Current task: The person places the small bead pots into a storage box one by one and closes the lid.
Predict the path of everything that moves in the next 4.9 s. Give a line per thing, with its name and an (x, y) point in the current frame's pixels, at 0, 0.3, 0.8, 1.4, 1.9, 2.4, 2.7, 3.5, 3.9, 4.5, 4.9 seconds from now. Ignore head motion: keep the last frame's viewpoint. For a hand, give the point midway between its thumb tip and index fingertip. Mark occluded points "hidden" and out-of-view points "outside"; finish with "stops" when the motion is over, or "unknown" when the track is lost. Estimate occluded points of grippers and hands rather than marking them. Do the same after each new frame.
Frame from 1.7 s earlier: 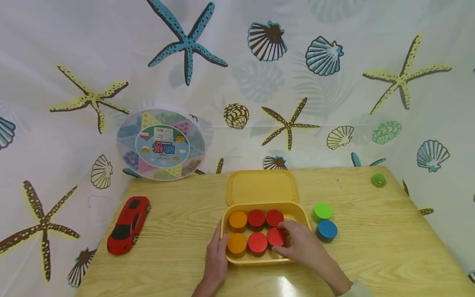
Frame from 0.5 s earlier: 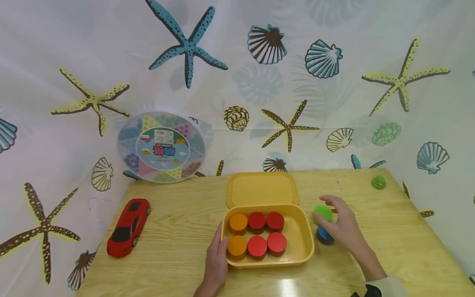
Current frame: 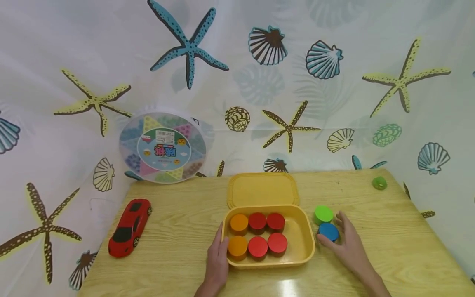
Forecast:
blue round pot: (328, 233) (329, 233) (328, 233) (328, 233) (321, 230) (304, 234) (300, 235) (298, 242) (298, 248) stops
right hand: (307, 213) (306, 223) (304, 224) (304, 223) (297, 220) (283, 225) (280, 225) (276, 234) (278, 227) (301, 203) (306, 205)

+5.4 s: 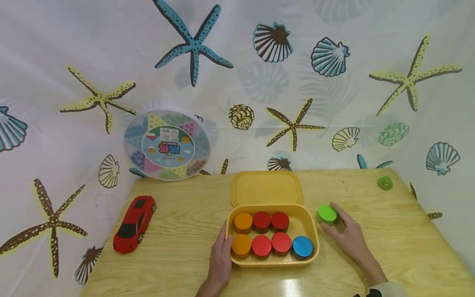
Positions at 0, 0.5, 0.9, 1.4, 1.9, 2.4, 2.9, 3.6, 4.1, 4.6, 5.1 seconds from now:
green round pot: (327, 214) (329, 218) (331, 216) (321, 215) (305, 218) (299, 220) (298, 221) stops
left hand: (218, 217) (218, 216) (218, 216) (218, 217) (218, 216) (218, 216) (218, 216) (217, 217) (208, 204) (215, 187) (222, 185)
right hand: (306, 206) (306, 210) (307, 208) (298, 206) (284, 212) (277, 214) (276, 215) (282, 207) (294, 189) (283, 183) (278, 181)

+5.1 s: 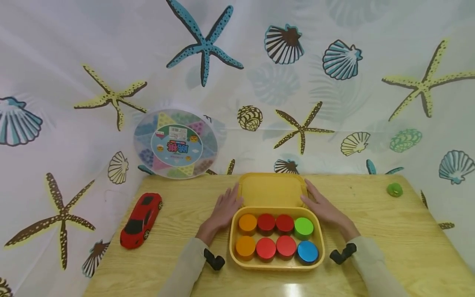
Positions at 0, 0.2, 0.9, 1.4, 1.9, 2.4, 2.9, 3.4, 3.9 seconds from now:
yellow box lid: (272, 191) (272, 191) (270, 181) (271, 168) (274, 175) (280, 192) (281, 221) (279, 235) (278, 236)
right hand: (285, 183) (285, 182) (290, 173) (296, 164) (303, 169) (308, 182) (291, 196) (287, 211) (278, 208)

